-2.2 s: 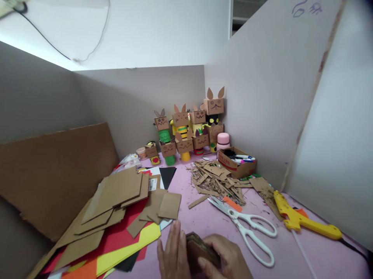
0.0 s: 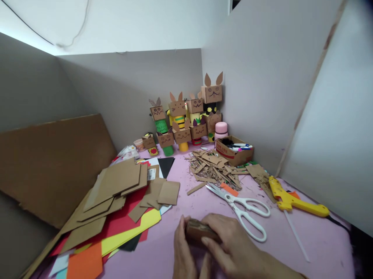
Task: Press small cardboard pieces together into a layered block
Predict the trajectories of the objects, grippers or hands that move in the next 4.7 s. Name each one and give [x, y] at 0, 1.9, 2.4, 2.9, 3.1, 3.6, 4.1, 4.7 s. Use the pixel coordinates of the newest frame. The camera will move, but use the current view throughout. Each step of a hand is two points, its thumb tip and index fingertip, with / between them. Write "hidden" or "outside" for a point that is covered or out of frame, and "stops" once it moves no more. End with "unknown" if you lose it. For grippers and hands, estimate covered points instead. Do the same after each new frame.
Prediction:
stack of small cardboard pieces: [201, 233] [193, 239] [191, 244] [193, 252] [193, 253] [194, 241] [188, 250] [206, 255]
right hand: [206, 244]/[202, 243] [200, 239]/[200, 241] [207, 239]/[202, 234] outside/[186, 259] outside/[188, 254] outside/[200, 236] outside/[194, 240] [219, 250]/[198, 206]

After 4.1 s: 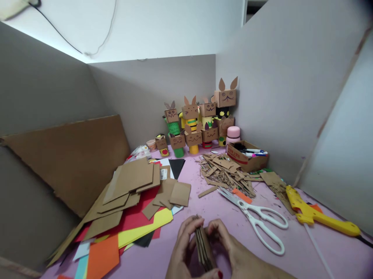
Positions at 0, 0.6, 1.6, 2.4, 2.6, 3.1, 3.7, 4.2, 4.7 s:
stack of small cardboard pieces: [203, 248] [218, 257] [219, 255] [219, 255] [215, 255] [214, 251] [213, 253] [212, 253] [209, 255]
left hand: [217, 275]/[199, 223] outside/[203, 225] [219, 267]/[208, 228] outside/[208, 229] [223, 272]/[205, 229] [227, 277]/[197, 228] [226, 274]/[198, 227] [226, 271]/[199, 226] unknown
right hand: outside/[208, 239] [237, 252]/[213, 206] [217, 247]/[206, 216] [221, 235]/[210, 219] [220, 234]/[212, 222] [220, 233]/[211, 232] [214, 239]/[207, 234] [210, 248]/[209, 241] [208, 253]/[210, 242]

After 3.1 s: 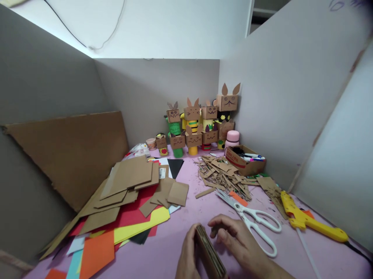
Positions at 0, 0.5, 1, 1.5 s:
right hand: [217, 232]/[207, 231] [211, 238]/[204, 233] [207, 246]/[205, 240] [204, 251]/[206, 241]

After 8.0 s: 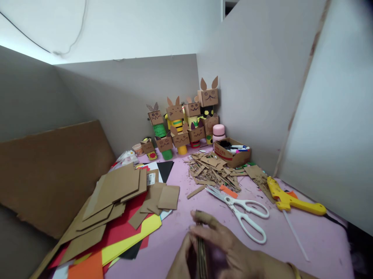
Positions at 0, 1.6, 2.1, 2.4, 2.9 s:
stack of small cardboard pieces: [201, 253] [208, 252] [209, 254] [208, 255] [211, 256]
left hand: [212, 269]/[208, 240] [215, 269]/[208, 257] [216, 278]/[207, 263] [214, 266]/[207, 261] outside/[209, 260]
right hand: outside/[190, 230] [202, 240]/[193, 237] [202, 244]/[189, 230] [203, 243]/[188, 228] [203, 244]/[190, 222]

